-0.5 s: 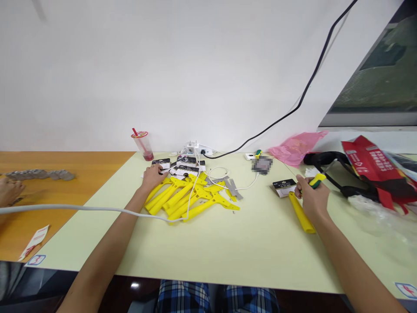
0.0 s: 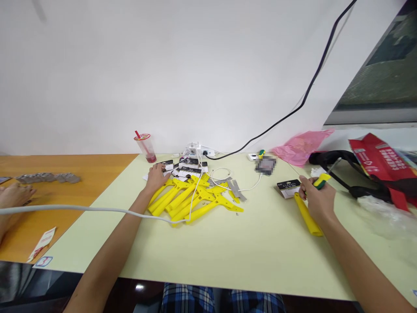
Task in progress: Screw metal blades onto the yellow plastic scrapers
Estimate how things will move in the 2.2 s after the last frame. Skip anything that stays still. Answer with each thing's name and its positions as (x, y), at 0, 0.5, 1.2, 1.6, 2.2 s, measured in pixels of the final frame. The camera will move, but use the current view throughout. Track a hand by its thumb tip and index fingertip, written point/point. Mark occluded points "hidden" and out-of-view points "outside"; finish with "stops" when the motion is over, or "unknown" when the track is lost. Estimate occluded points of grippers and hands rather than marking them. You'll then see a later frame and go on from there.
green and yellow screwdriver: (320, 183) (318, 182) (319, 182) (314, 179) (247, 176)
black and white packaging card: (167, 165) (167, 165) (169, 158) (187, 153) (234, 187)
left hand: (169, 173)/(165, 167) (169, 172)/(172, 170) (167, 163)/(165, 154) (182, 162)/(180, 146) (221, 187)/(227, 172)
right hand: (294, 174)/(309, 185) (293, 175)/(308, 185) (296, 174)/(308, 185) (289, 174)/(301, 186) (229, 188)/(240, 183)

